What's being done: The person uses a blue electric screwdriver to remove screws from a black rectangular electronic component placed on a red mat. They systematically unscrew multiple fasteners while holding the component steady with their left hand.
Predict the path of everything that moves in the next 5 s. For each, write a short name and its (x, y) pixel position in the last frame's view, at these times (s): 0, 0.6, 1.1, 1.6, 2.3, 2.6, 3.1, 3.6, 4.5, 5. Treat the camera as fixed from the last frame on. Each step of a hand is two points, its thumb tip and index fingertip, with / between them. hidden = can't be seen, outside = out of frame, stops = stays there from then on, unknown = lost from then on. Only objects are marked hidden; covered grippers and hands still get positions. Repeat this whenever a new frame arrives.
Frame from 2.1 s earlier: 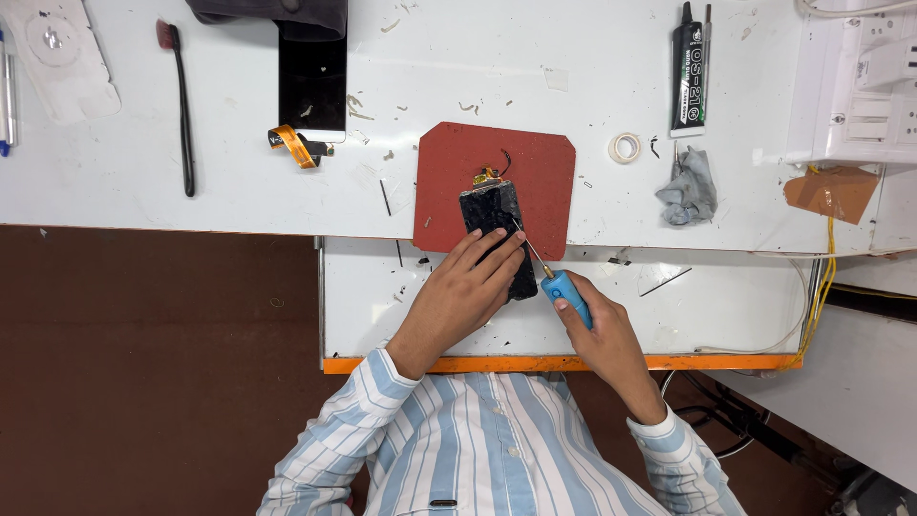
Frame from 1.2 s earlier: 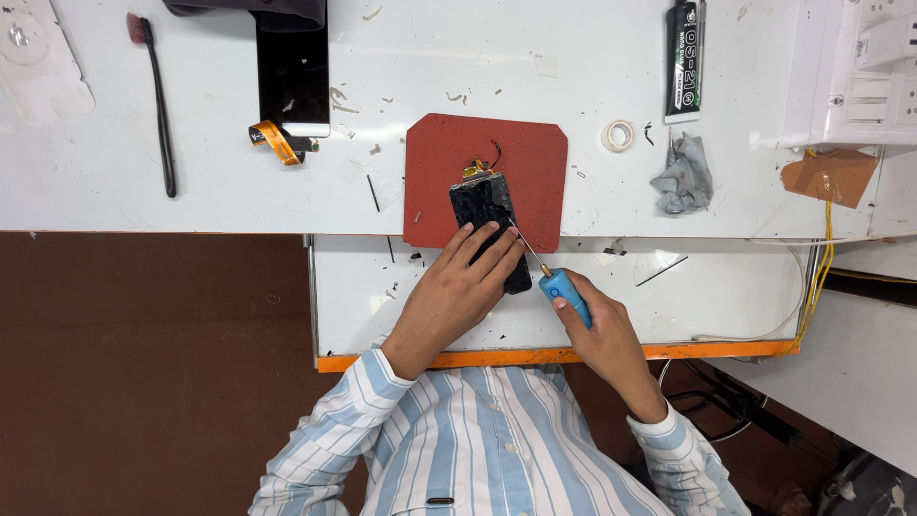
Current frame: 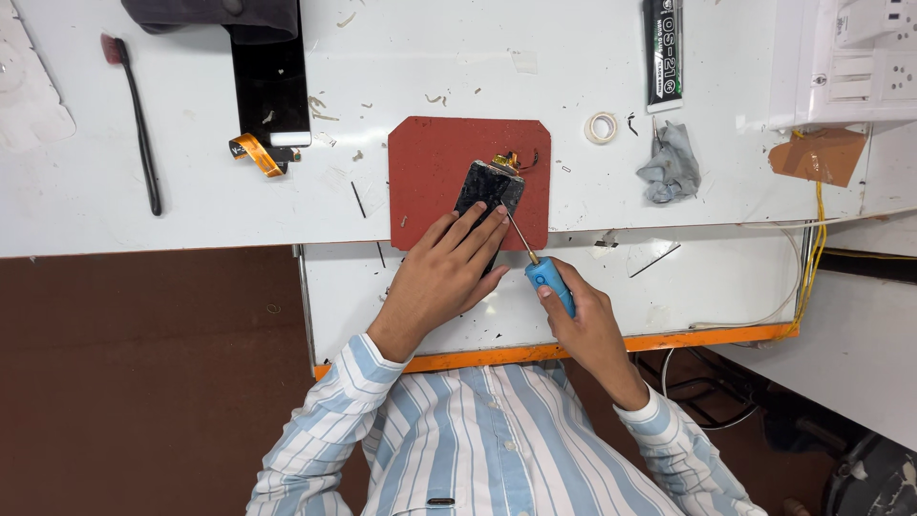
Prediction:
blue electric screwdriver: (549, 284) (540, 290) (537, 291) (534, 294) (533, 298) (530, 299) (564, 276) (565, 266) (546, 281) (532, 287)
right hand: (540, 286)/(542, 265) (536, 289)/(528, 275) (535, 290)/(525, 276) (535, 291)/(521, 278) (535, 292)/(519, 282) (532, 293)/(516, 281) (553, 284)/(556, 258) (552, 274)/(560, 242) (543, 283)/(533, 266) (535, 281)/(517, 275)

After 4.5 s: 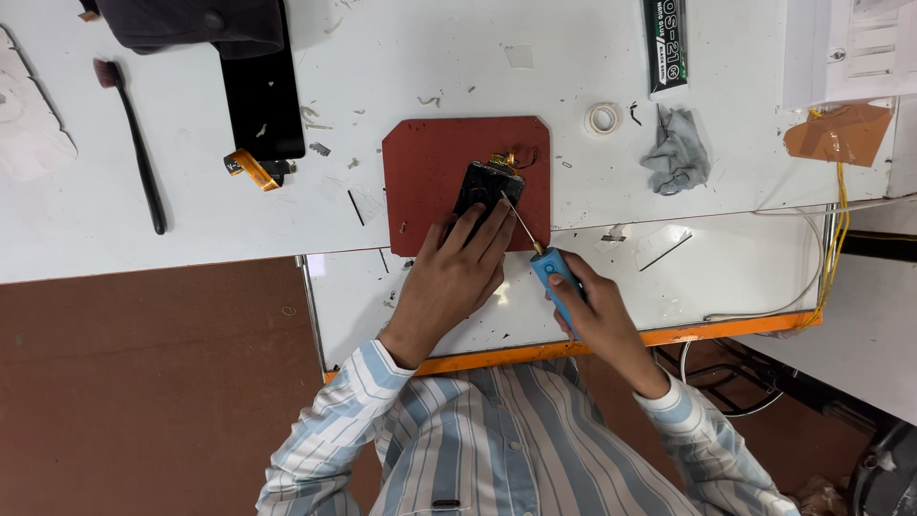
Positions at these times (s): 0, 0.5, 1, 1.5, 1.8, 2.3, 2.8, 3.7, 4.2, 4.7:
blue electric screwdriver: (555, 277) (541, 283) (569, 272) (560, 297) (541, 329) (529, 340) (535, 328) (541, 315) (539, 320) (526, 325)
cracked black phone screen: (476, 219) (477, 220) (470, 220) (459, 224) stops
small whitish glue clump: hidden hidden hidden hidden (506, 260) (474, 279) (113, 201) (166, 180) (193, 170) (193, 170)
left hand: (500, 261)/(506, 217) (502, 258)/(506, 215) (478, 262)/(495, 227) (511, 259)/(515, 231) (515, 277)/(536, 290) (471, 281)/(490, 302) (136, 227)/(199, 274) (466, 277)/(495, 245) (468, 278)/(497, 243) (468, 279)/(497, 238)
right hand: (552, 279)/(541, 262) (543, 278)/(525, 271) (573, 269)/(556, 253) (562, 303)/(544, 278) (554, 337)/(525, 314) (538, 350)/(509, 315) (538, 330)/(520, 312) (543, 312)/(527, 300) (543, 313)/(525, 313) (534, 315)/(515, 320)

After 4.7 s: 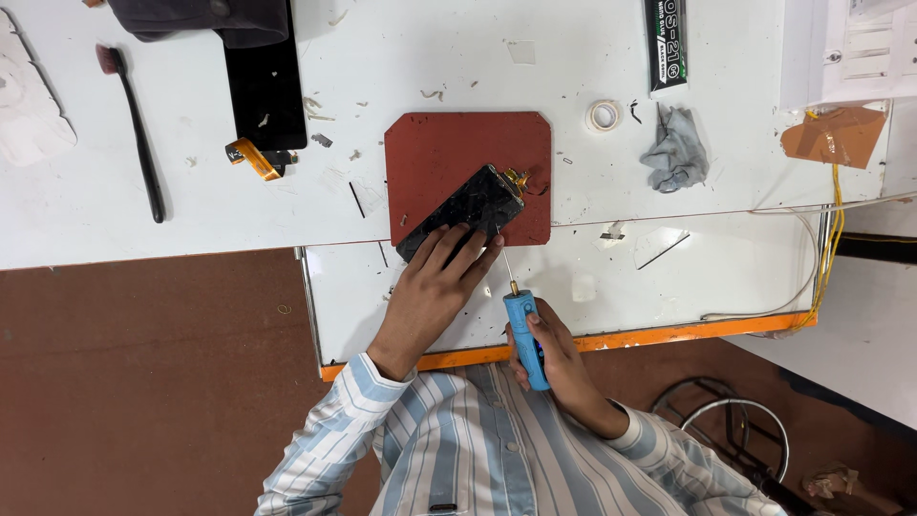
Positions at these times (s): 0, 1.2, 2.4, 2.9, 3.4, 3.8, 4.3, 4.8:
blue electric screwdriver: (523, 324) (547, 295) (542, 297) (545, 294) (540, 298) (588, 284) (553, 291) (541, 295)
right hand: (532, 313)/(512, 319) (549, 292)/(534, 284) (545, 289)/(528, 287) (546, 290)/(534, 273) (543, 292)/(528, 277) (596, 281)/(579, 257) (548, 293)/(541, 272) (535, 298)/(530, 277)

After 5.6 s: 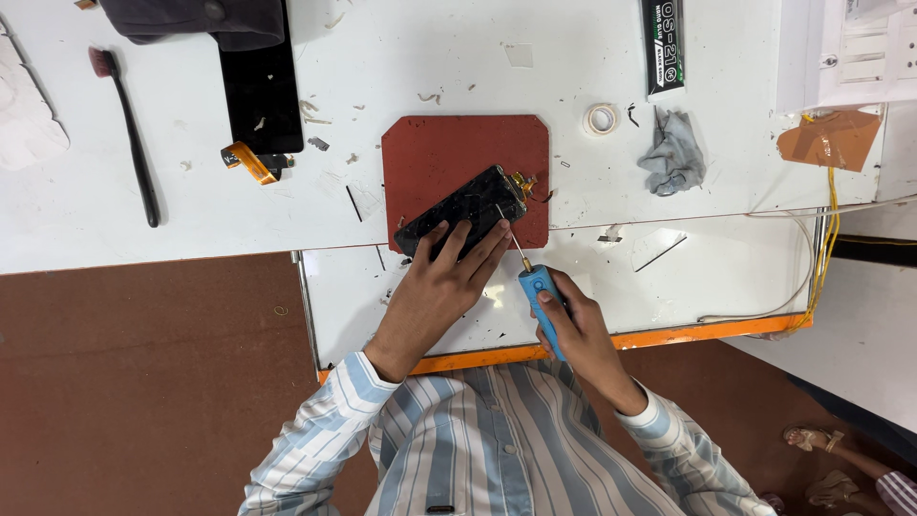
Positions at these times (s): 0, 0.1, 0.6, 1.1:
blue electric screwdriver: (540, 295) (537, 298) (528, 304) (520, 308)
right hand: (542, 294)/(530, 275) (541, 294)/(526, 279) (536, 294)/(516, 286) (535, 296)/(510, 300)

